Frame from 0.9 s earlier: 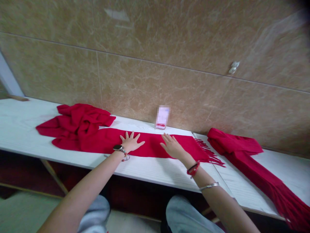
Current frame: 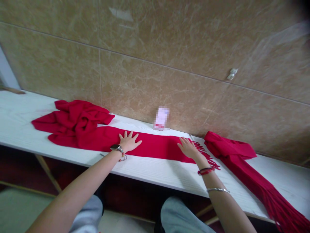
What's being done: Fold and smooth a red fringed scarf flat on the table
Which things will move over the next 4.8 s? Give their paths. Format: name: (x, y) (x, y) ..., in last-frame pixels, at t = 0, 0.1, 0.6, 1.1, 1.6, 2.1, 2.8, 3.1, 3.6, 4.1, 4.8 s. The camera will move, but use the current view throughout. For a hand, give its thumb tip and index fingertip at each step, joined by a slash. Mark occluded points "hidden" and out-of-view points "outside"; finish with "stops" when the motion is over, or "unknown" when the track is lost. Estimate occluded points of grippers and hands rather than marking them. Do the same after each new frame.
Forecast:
red fringed scarf: (127, 142) (127, 142) (127, 142) (127, 142) (127, 142) (140, 142) (140, 142) (146, 134) (150, 138) (151, 140) (144, 141)
right hand: (178, 146)/(176, 140) (172, 143)/(170, 136) (188, 141)/(189, 138) (151, 155)/(147, 153) (151, 155)/(150, 156) (150, 155)/(149, 156) (149, 154)/(148, 155) (162, 144)/(159, 145) (207, 147)/(202, 146) (207, 156)/(202, 156) (207, 157)/(197, 151)

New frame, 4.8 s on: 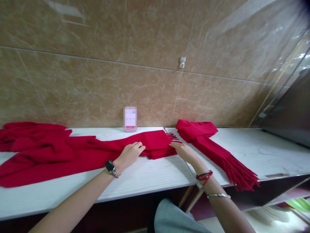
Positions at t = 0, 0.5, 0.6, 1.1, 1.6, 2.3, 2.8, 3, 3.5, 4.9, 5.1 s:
left hand: (138, 150)/(145, 148) (138, 157)/(146, 157) (139, 157)/(146, 157) (139, 157)/(146, 157) (147, 141)/(150, 138) (151, 144)/(145, 138) (149, 144)/(145, 138) (149, 144)/(145, 138) (149, 145)/(145, 138) (56, 157)/(60, 150) (18, 151)/(16, 151)
right hand: (177, 148)/(168, 145) (178, 151)/(169, 147) (177, 151)/(167, 146) (177, 153)/(166, 150) (158, 135)/(155, 130) unknown

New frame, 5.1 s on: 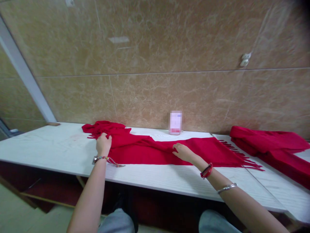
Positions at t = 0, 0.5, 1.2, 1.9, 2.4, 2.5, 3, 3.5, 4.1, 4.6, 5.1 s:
red fringed scarf: (156, 151) (155, 152) (158, 152) (160, 153) (162, 152) (163, 153) (164, 153) (169, 150) stops
left hand: (110, 137)/(108, 137) (121, 147)/(126, 138) (127, 149)/(136, 138) (114, 161)/(121, 154) (158, 159)/(158, 151) (153, 151)/(155, 146) (141, 145)/(144, 145) (141, 136)/(143, 136) (158, 148)/(158, 143) (165, 149)/(162, 142) (161, 147)/(160, 142)
right hand: (173, 152)/(173, 151) (175, 152)/(172, 147) (176, 163)/(170, 160) (177, 163)/(168, 159) (176, 166)/(169, 160) (176, 165)/(169, 161) (176, 162)/(168, 161) (176, 162)/(168, 160) (175, 163)/(168, 156) (175, 160)/(171, 153) (165, 148)/(164, 142)

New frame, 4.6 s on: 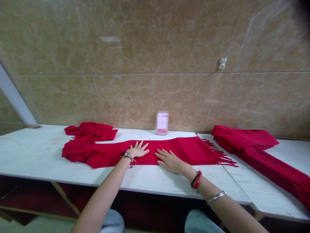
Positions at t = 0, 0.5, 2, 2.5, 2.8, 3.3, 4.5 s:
right hand: (157, 161)/(154, 154) (150, 149)/(150, 144) (190, 148)/(185, 144) (178, 147)/(174, 144) (195, 143)/(192, 142) (170, 145)/(168, 138) (164, 167)/(157, 155)

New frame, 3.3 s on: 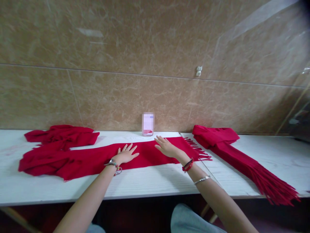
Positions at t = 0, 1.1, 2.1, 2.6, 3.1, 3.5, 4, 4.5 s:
right hand: (156, 146)/(155, 140) (150, 169)/(143, 158) (154, 157)/(152, 157) (159, 157)/(154, 154) (164, 157)/(162, 157) (171, 157)/(170, 159) (171, 157)/(171, 159) (168, 157)/(168, 154)

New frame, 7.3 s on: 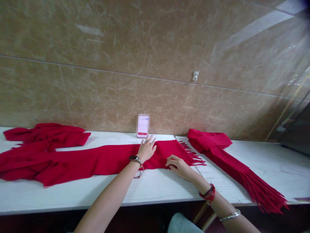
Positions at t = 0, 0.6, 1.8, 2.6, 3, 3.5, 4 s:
left hand: (156, 147)/(156, 140) (160, 160)/(162, 151) (133, 165)/(135, 155) (123, 160)/(122, 151) (122, 154)/(122, 148) (122, 154)/(120, 148) unknown
right hand: (170, 165)/(166, 168) (170, 166)/(165, 168) (169, 160)/(165, 153) (153, 151)/(152, 145) (133, 154)/(135, 147) (139, 151)/(142, 144) (127, 160)/(128, 152)

